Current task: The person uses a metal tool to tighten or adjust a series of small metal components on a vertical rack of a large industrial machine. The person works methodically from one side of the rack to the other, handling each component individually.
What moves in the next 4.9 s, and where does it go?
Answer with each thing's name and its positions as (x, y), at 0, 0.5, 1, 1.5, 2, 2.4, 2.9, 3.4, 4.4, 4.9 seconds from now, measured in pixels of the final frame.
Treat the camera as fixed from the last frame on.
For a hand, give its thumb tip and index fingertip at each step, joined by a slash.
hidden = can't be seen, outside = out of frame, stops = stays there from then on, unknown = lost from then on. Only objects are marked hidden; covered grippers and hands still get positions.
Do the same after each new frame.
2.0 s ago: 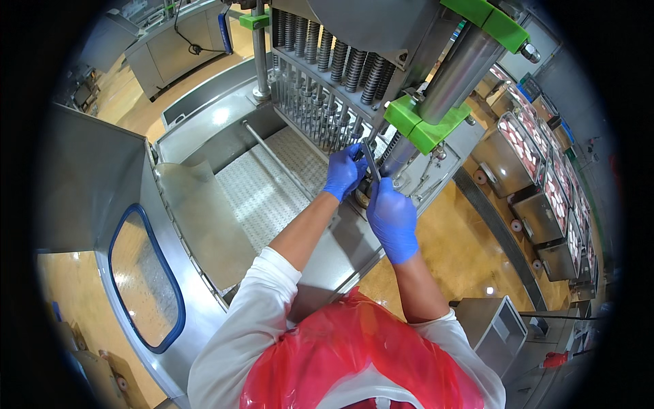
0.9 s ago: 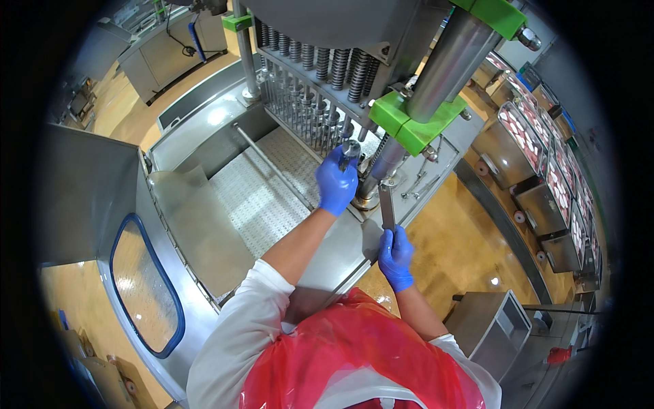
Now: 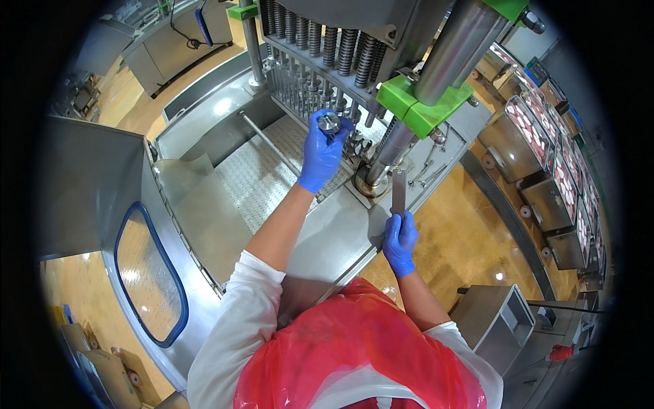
flat notched metal tool: (399, 194) (399, 195) (399, 197) (395, 174) (372, 137) (381, 173) (387, 189) (387, 190) (340, 143) (341, 172)
round steel needle holder: (328, 124) (351, 132) (355, 134) (359, 134) (361, 133) (360, 138) (365, 138) (367, 131) (362, 128) hidden
left hand: (343, 132)/(337, 114) (359, 142)/(355, 129) (363, 146)/(354, 135) (365, 143)/(360, 133) (367, 144)/(361, 140) (361, 149)/(355, 142) (373, 141)/(369, 135) (373, 137)/(370, 131) (363, 97)/(370, 81) (350, 96)/(360, 74)
right hand: (395, 215)/(392, 214) (396, 216)/(393, 214) (394, 218)/(392, 215) (396, 201)/(401, 193) (377, 167)/(383, 172) (386, 199)/(385, 193) (387, 210)/(385, 205) (387, 210)/(387, 205) (340, 146)/(337, 149) (323, 191)/(326, 190)

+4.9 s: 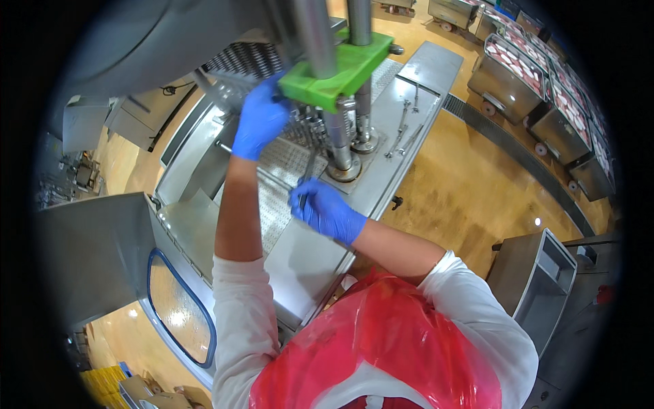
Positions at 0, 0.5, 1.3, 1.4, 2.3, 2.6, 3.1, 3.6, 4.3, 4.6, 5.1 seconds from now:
flat notched metal tool: (310, 169) (466, 205) (526, 235) (534, 251) (478, 73) (447, 60) (383, 42) (374, 46) (344, 97) (343, 95) (351, 95)
round steel needle holder: hidden hidden hidden hidden hidden hidden hidden hidden hidden (335, 128) (325, 142)
left hand: (286, 97)/(290, 73) (378, 193)/(380, 184) (408, 220)/(406, 224) (441, 176)/(437, 177) (446, 47)/(446, 40) (431, 32)/(429, 27) (426, 31)/(424, 26) (421, 43)/(422, 39) (389, 89)/(388, 92) (343, 125)/(337, 131) (329, 167)/(323, 180)
right hand: (297, 191)/(301, 190) (469, 225)/(470, 223) (522, 242)/(524, 243) (533, 259)/(534, 258) (478, 78)/(480, 80) (481, 83)/(483, 84) (390, 44)/(389, 43) (379, 44)/(375, 44) (351, 93)/(346, 96) (351, 90)/(346, 92) (356, 90)/(351, 92)

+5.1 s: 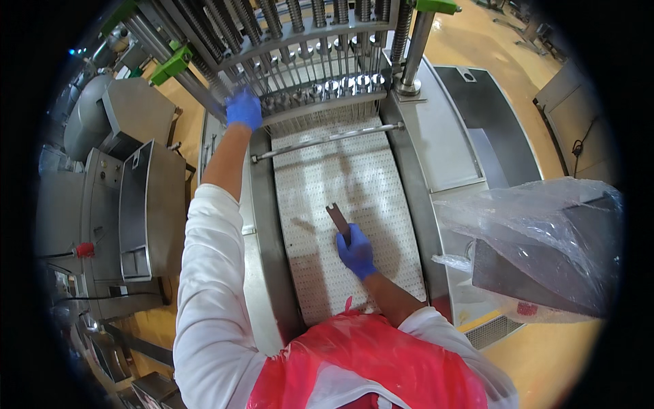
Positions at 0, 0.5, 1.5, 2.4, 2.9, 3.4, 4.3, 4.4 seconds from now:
flat notched metal tool: (339, 223) (342, 224) (343, 222) (341, 223) (340, 226) (252, 116) (241, 96) (239, 94)
round steel needle holder: (252, 105) (253, 96) (242, 86) (242, 91) (241, 90) hidden hidden hidden
left hand: (251, 109)/(249, 101) (254, 102)/(247, 94) (252, 86)/(241, 80) (252, 85)/(252, 90) (251, 89)/(247, 93) (204, 31)/(188, 43) (204, 39)/(188, 55) (204, 35)/(190, 54)
right hand: (339, 234)/(346, 229) (341, 235)/(347, 229) (342, 234)/(348, 227) (341, 234)/(347, 227) (341, 236)/(347, 230) (248, 124)/(251, 130) (233, 108)/(236, 110) (232, 107)/(235, 110)

